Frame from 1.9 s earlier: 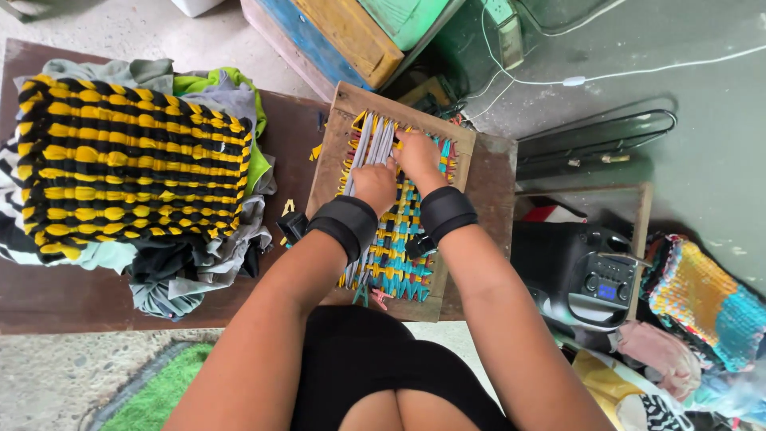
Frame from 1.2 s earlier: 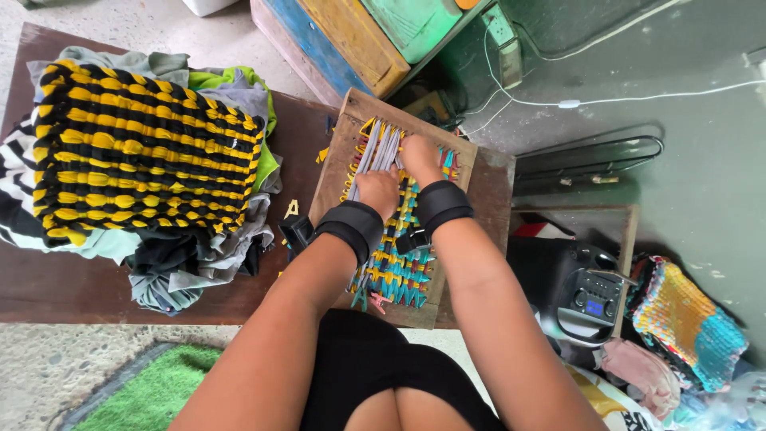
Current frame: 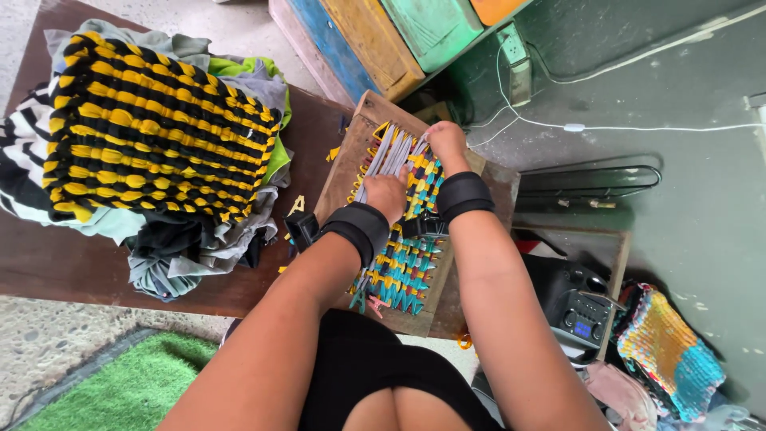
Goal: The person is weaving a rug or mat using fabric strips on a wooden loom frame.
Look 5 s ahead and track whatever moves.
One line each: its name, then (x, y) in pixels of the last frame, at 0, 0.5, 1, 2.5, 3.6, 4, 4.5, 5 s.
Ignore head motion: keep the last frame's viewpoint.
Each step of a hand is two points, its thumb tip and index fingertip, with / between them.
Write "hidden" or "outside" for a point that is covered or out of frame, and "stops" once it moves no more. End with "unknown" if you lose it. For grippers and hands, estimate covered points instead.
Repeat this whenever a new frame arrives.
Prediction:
gray fabric strip: (416, 152) (415, 156) (420, 180) (426, 215) stops
left hand: (395, 189)/(403, 165) (393, 178)/(394, 172) (394, 180)/(393, 169) (397, 180)/(399, 177) (376, 187)/(382, 187) (379, 200)/(386, 193) (351, 207)/(350, 204) (377, 213)/(378, 211)
right hand: (426, 136)/(427, 135) (416, 143)/(426, 133) (408, 162)/(437, 126) (430, 237)/(459, 189) (427, 244)/(458, 191) stops

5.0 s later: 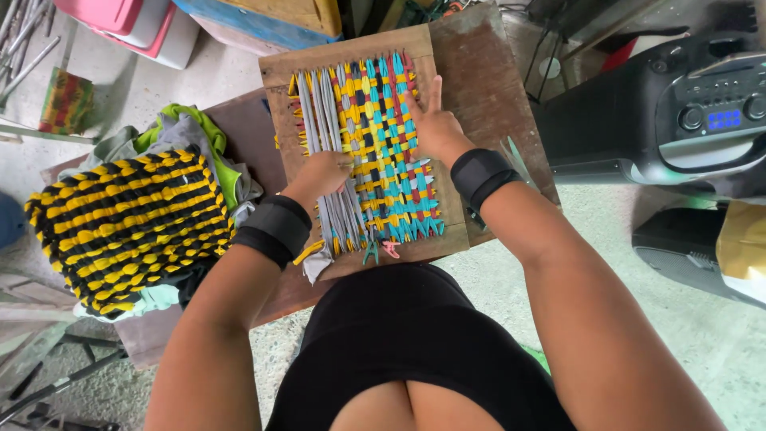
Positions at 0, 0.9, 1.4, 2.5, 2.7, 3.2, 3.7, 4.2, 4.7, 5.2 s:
left hand: (347, 168)/(351, 163) (339, 176)/(339, 175) (336, 189)/(343, 180) (339, 205)/(343, 198) (345, 209)/(340, 197) (349, 197)/(348, 193) (359, 204)/(353, 195) (351, 215)/(355, 208) (354, 221)/(353, 216) (351, 219)/(350, 212)

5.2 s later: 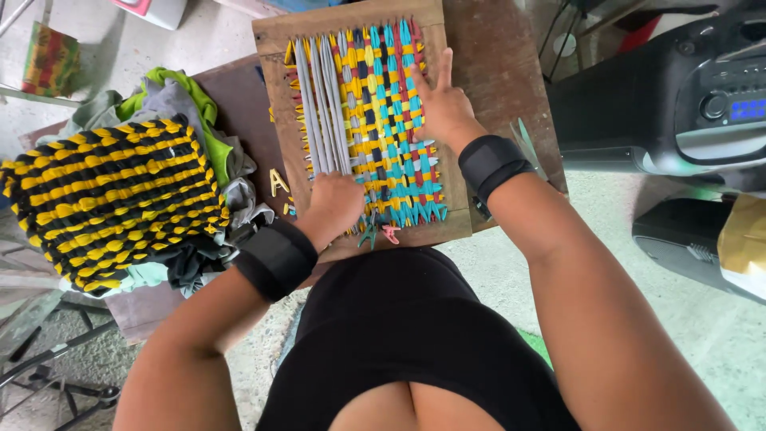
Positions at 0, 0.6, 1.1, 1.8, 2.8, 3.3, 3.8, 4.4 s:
left hand: (356, 201)/(354, 193) (352, 159)/(356, 150) (350, 160)/(357, 145) (354, 137)/(361, 128) (354, 135)/(355, 115) (355, 133)/(347, 103) (360, 112)/(356, 87) (352, 103)/(353, 81)
right hand: (421, 140)/(414, 59) (423, 144)/(416, 62) (424, 126)/(430, 52) (415, 116)/(455, 52) (421, 132)/(459, 56) (424, 137)/(450, 81) (422, 138)/(445, 68) (424, 133)/(464, 64)

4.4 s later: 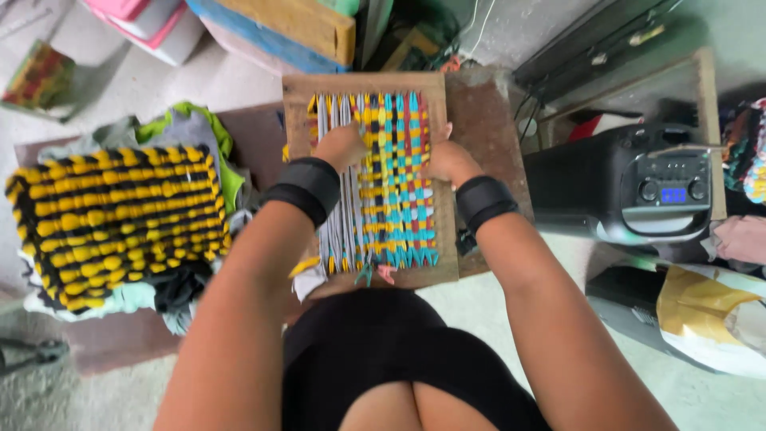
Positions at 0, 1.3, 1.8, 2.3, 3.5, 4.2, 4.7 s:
pink clothespin: (387, 274) (371, 265) (370, 263) (365, 258) stops
gray fabric strip: hidden (362, 168) (362, 168) (366, 158) (354, 139) (337, 221) (339, 230)
left hand: (358, 141)/(360, 123) (358, 270)/(372, 238) (361, 272)/(373, 239) (349, 267)/(363, 245) (355, 265)/(369, 244) (365, 231)/(365, 216) (368, 217)/(380, 205)
right hand: (420, 176)/(458, 124) (376, 271)/(372, 259) (380, 274)/(374, 253) (371, 86)/(364, 84) (346, 46)/(338, 47) (339, 214)/(320, 218) (335, 222)/(315, 225)

